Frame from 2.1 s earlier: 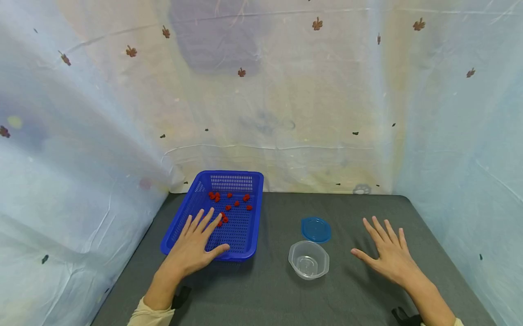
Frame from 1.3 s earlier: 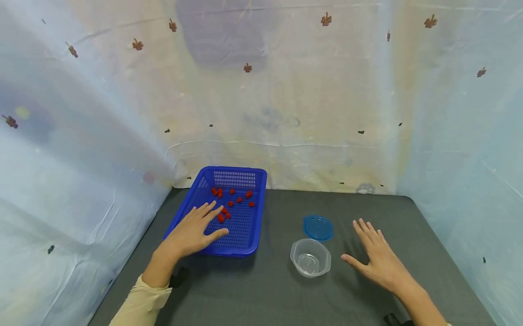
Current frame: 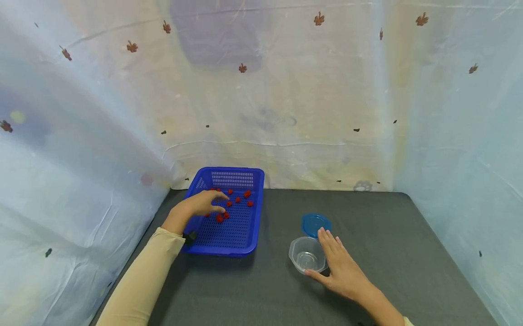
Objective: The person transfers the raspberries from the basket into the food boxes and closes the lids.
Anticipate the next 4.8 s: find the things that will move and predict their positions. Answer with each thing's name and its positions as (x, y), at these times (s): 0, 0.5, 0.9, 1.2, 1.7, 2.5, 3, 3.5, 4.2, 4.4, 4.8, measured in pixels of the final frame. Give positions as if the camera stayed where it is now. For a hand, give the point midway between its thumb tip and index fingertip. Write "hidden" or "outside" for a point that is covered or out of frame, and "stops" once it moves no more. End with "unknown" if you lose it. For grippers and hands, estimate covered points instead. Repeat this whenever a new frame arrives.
red raspberry: (226, 216) (226, 216) (226, 216) (226, 216) (226, 216) (227, 215) (229, 212) (236, 206) (257, 208) (266, 211) (279, 221)
left hand: (223, 207) (224, 208) (223, 210) (223, 213) (223, 215) (222, 216) (224, 213) (233, 208) (254, 210) (262, 214) (276, 224)

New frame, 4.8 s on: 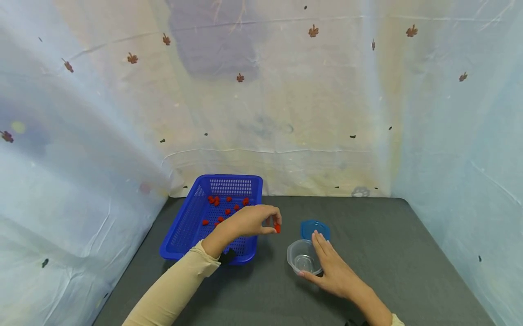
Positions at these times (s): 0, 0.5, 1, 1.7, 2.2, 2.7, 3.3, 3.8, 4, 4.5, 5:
red raspberry: (278, 228) (290, 239) (298, 249) (294, 261) stops
left hand: (274, 231) (287, 243) (294, 250) (281, 234) (262, 222) (239, 214) (223, 209) (222, 205) (222, 206) (222, 208) (223, 213)

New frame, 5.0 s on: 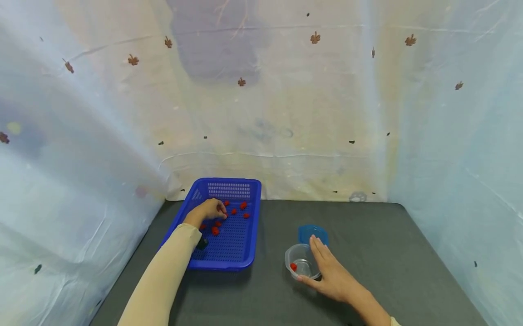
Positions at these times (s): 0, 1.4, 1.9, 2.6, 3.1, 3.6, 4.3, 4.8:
red raspberry: (225, 216) (227, 212) (235, 205) (247, 209) (259, 220) (274, 233) (290, 247) (297, 254)
left hand: (220, 217) (223, 212) (229, 208) (242, 213) (254, 223) (270, 236) (287, 250) (294, 258)

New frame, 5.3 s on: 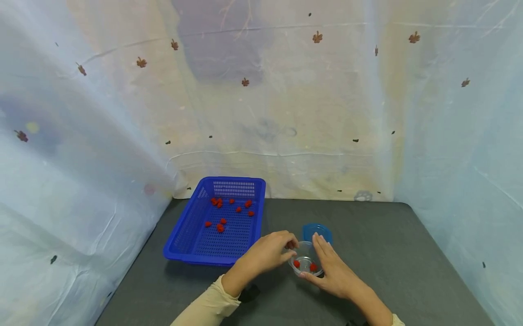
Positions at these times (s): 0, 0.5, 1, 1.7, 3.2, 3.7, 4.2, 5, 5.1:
left hand: (294, 253) (275, 242) (245, 228) (227, 212) (221, 223) (217, 229) stops

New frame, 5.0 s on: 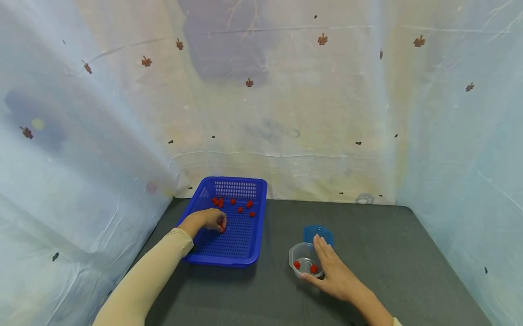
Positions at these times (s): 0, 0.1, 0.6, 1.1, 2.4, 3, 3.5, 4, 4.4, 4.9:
red raspberry: (222, 229) (222, 229) (226, 225) (236, 218) (268, 228) (287, 239) (297, 249) (304, 264) stops
left hand: (218, 231) (218, 231) (221, 226) (232, 219) (264, 231) (284, 241) (295, 251) (300, 257) (292, 249) (273, 239)

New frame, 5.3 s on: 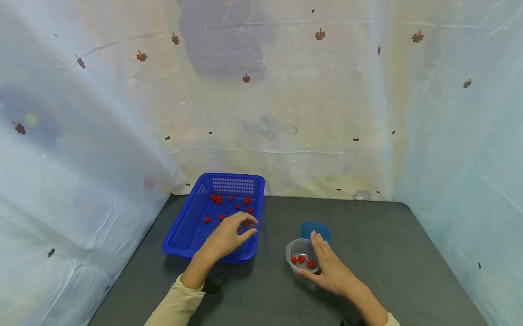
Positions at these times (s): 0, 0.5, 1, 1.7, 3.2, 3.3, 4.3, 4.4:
left hand: (253, 229) (234, 222) (230, 212) (230, 201) (216, 221) (216, 222) (215, 226) (216, 226)

